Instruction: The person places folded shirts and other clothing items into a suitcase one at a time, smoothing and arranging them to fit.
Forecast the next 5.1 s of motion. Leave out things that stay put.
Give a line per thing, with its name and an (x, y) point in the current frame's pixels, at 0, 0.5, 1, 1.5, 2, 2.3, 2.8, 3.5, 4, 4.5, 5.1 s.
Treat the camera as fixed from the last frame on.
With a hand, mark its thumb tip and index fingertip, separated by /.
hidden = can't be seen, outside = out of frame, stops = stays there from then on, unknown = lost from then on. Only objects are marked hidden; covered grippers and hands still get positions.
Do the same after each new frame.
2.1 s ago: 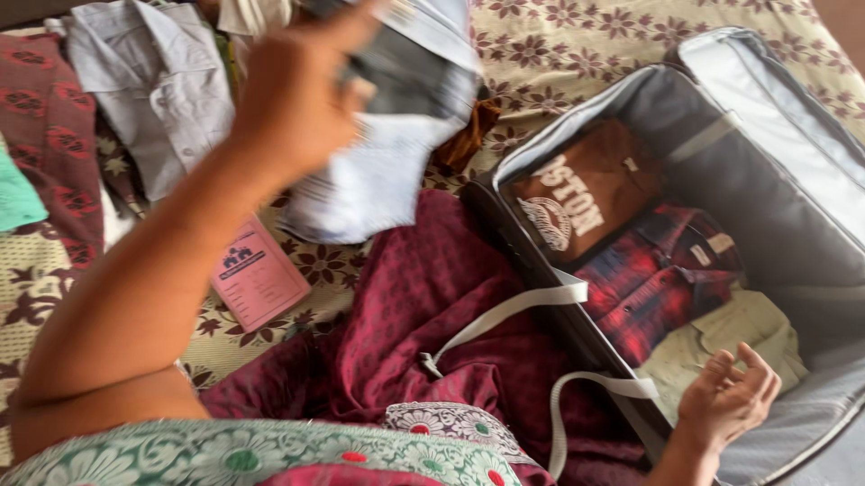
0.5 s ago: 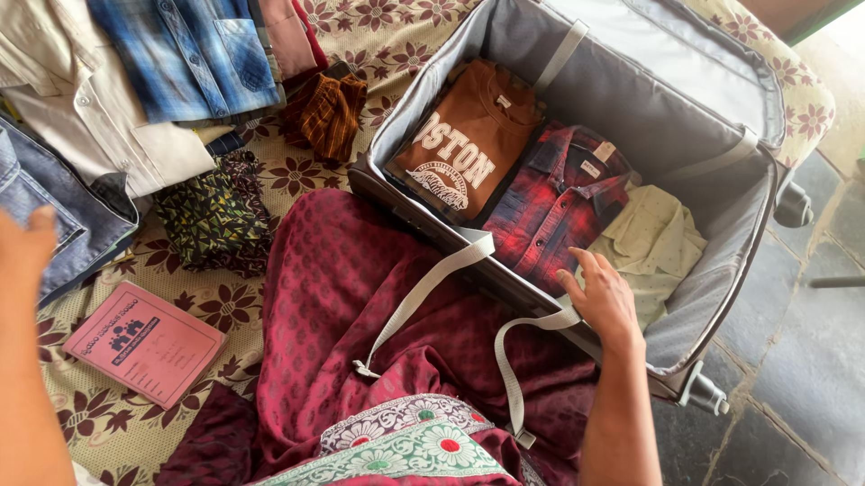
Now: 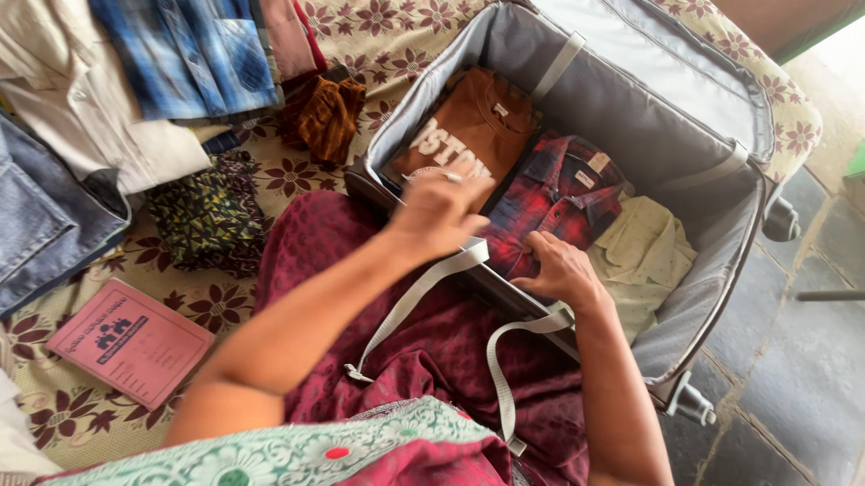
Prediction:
orange striped cloth: (324, 117) (324, 117) (324, 117) (331, 108) (327, 110) (272, 158) (238, 193) stops
red and navy plaid shirt: (557, 205) (557, 205) (557, 205) (557, 205) (557, 205) (557, 205) (557, 205) (557, 205) (570, 192) (527, 214) (492, 183)
left hand: (484, 220)/(486, 175) (519, 219)/(511, 199) (309, 108)/(290, 92) (313, 149)/(318, 127) (305, 156)/(304, 149) (205, 183)/(205, 181) (223, 180)/(211, 170) (513, 218)/(511, 203) (495, 181)/(497, 197) (510, 195)/(522, 212) (474, 185)/(481, 155)
right hand: (513, 283)/(528, 247) (510, 281)/(526, 245) (509, 274)/(522, 239) (510, 272)/(525, 238) (505, 272)/(521, 240) (505, 273)/(521, 240) (510, 283)/(523, 241) (510, 278)/(514, 246) (546, 249)/(558, 223) (511, 280)/(505, 257) (575, 223)/(572, 221)

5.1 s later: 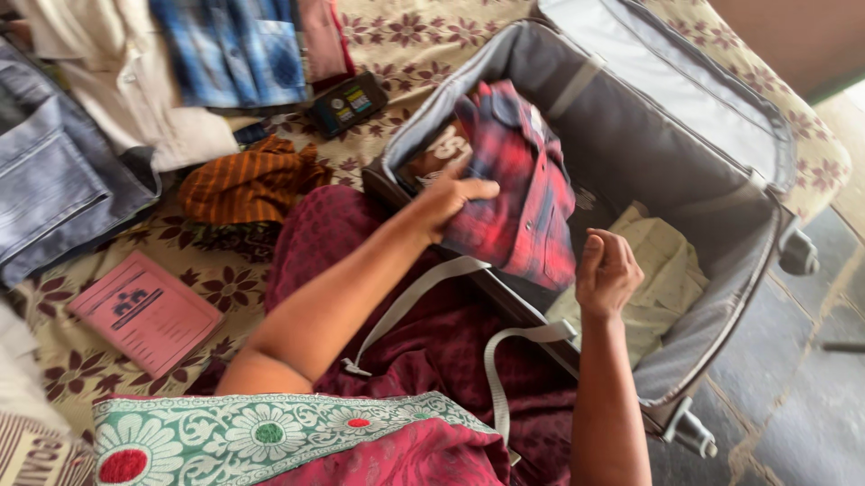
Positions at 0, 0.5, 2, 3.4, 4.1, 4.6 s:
red and navy plaid shirt: (514, 189) (246, 104) (199, 116) stops
brown Boston T-shirt: (439, 149) (439, 149) (439, 149) (577, 192) (551, 197) (448, 160)
left hand: (497, 188)/(505, 159) (206, 92)/(211, 62) (458, 189)/(473, 168) (518, 176)/(483, 156) (511, 188)/(518, 188) (423, 148)/(425, 108)
right hand: (595, 233)/(592, 232) (581, 238)/(582, 243) (543, 247)/(550, 247) (552, 244)/(555, 219) (537, 256)/(537, 228) (544, 245)/(560, 226)

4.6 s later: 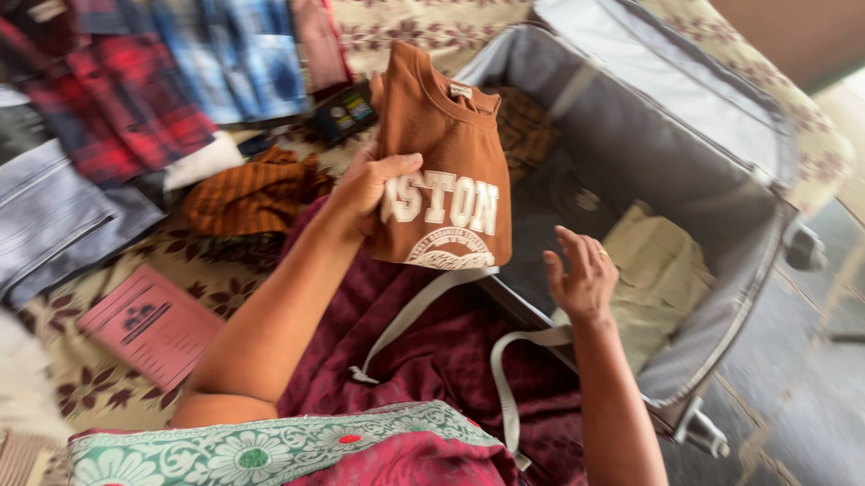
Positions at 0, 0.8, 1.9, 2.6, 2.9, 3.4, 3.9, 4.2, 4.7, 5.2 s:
brown Boston T-shirt: (441, 173) (99, 85) (122, 90) (151, 107) stops
dark grey ribbed shirt: (554, 216) (554, 216) (554, 216) (554, 216) (554, 216) (585, 205) (576, 202) (560, 219) (551, 226) (508, 180)
left hand: (418, 158)/(418, 117) (69, 120)/(17, 118) (191, 159)/(166, 110) (536, 265)/(541, 245) (511, 287)/(511, 263) (517, 264)/(515, 244) (508, 160)/(542, 204) (534, 162)/(542, 190) (533, 208)/(535, 215) (478, 160)/(495, 157)
right hand: (543, 249)/(559, 229) (549, 249)/(557, 238) (536, 254)/(545, 243) (521, 291)/(524, 248) (534, 282)/(527, 258) (573, 258)/(566, 239) (601, 260)/(598, 241) (583, 277)/(571, 260) (611, 258)/(600, 239) (614, 244)/(609, 228)

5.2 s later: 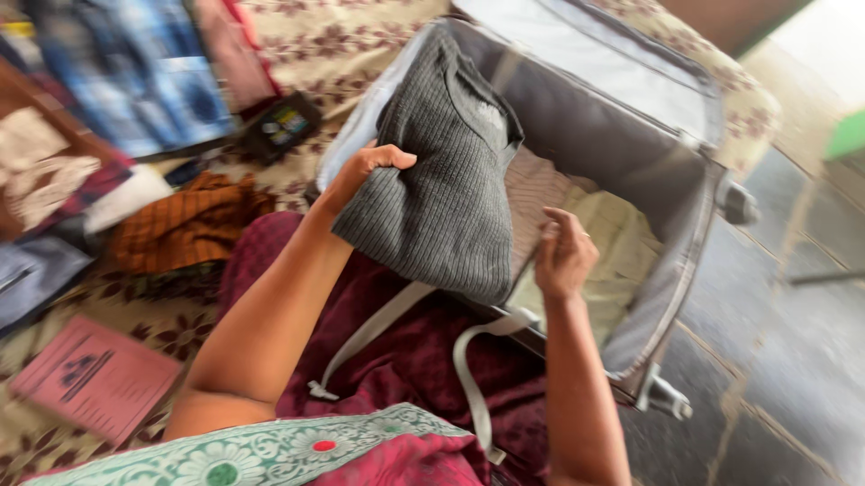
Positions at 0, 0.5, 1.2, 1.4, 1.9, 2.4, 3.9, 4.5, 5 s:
dark grey ribbed shirt: (439, 175) (266, 204) outside outside outside (52, 146) (52, 146) (52, 146) hidden
light grey suitcase strap: (372, 324) (372, 324) (372, 324) (372, 324) (372, 324) (372, 324) (372, 324) (372, 324) (382, 309)
left hand: (405, 158)/(422, 154) (203, 185)/(230, 160) outside outside (35, 149)/(23, 127) (107, 141)/(87, 120) (293, 211)/(288, 223) (394, 215)/(386, 197) (434, 278)/(438, 263)
right hand: (552, 225)/(546, 210) (545, 226)/(535, 212) (534, 225)/(526, 215) (531, 224)/(522, 213) (531, 226)/(523, 216) (527, 228)/(520, 218) (524, 228)/(520, 216) (508, 241)/(508, 234) (507, 245)/(509, 239)

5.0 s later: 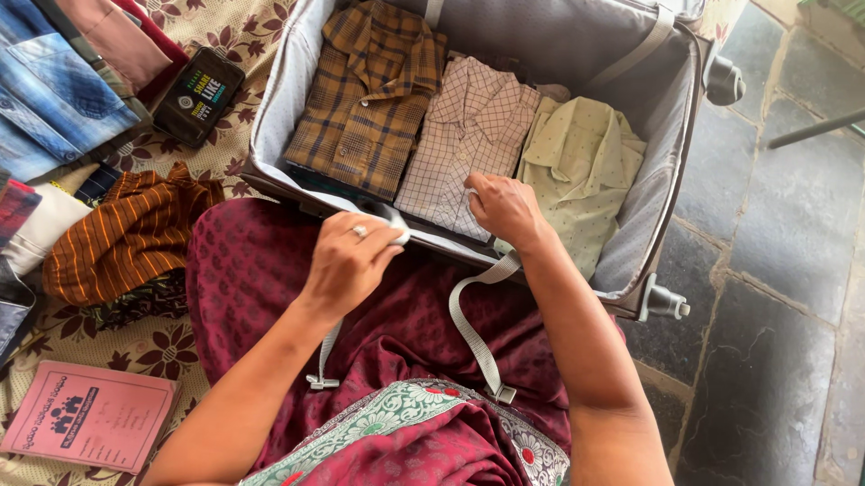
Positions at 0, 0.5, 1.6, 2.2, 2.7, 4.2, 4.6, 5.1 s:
pale green dotted shirt: (577, 175) (577, 175) (577, 175) (573, 174) (567, 177) (41, 189) outside outside
light grey suitcase strap: (354, 290) (298, 264) (232, 236) stops
left hand: (400, 248)/(400, 232) (309, 276)/(307, 234) (515, 282)/(540, 254) (521, 312)/(527, 291) (509, 189)/(514, 189) outside outside outside
right hand: (472, 193)/(472, 186) (484, 186)/(483, 179) (548, 268)/(546, 230) (557, 238)/(556, 226) (580, 208)/(573, 195) (541, 244)/(548, 233) (549, 246)/(555, 238) (537, 246)/(538, 236)

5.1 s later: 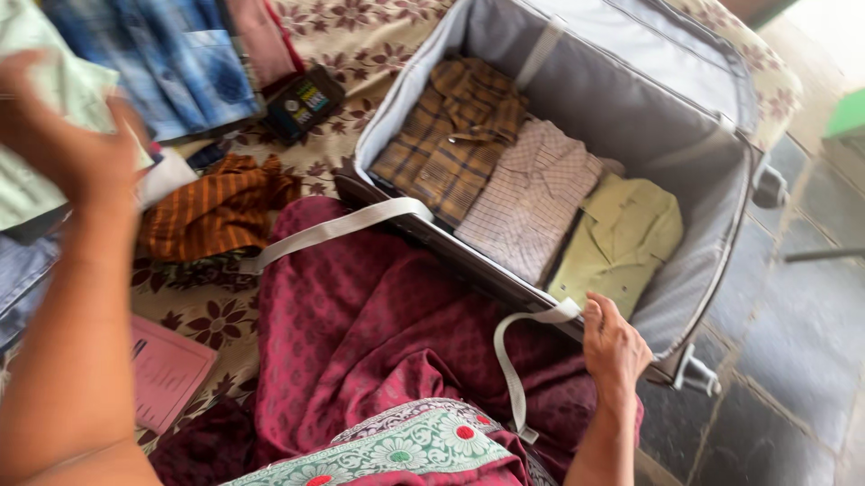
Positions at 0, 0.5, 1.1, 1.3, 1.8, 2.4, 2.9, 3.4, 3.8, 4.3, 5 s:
mustard plaid shirt: (449, 138) (449, 138) (449, 138) (449, 138) (460, 122) (459, 130) (442, 180) (418, 178) (311, 143) (158, 41) (151, 40)
left hand: (105, 97)/(86, 87) (449, 180)/(442, 166) (440, 184)/(436, 179) (438, 184)/(435, 179) (441, 181)/(430, 183) (387, 112)/(442, 139) (429, 155)/(430, 163) (386, 148)/(407, 150) (239, 95)/(264, 85) (74, 28)/outside (234, 121)/(195, 76)
right hand: (593, 302)/(593, 293) (579, 299)/(589, 290) (444, 218)/(443, 190) (440, 228)/(435, 188) (465, 186)/(460, 178) (478, 191)/(469, 176) (485, 228)/(466, 219) (569, 151)/(556, 147) (543, 160)/(533, 157) (528, 163)/(521, 157) (510, 169)/(506, 162)

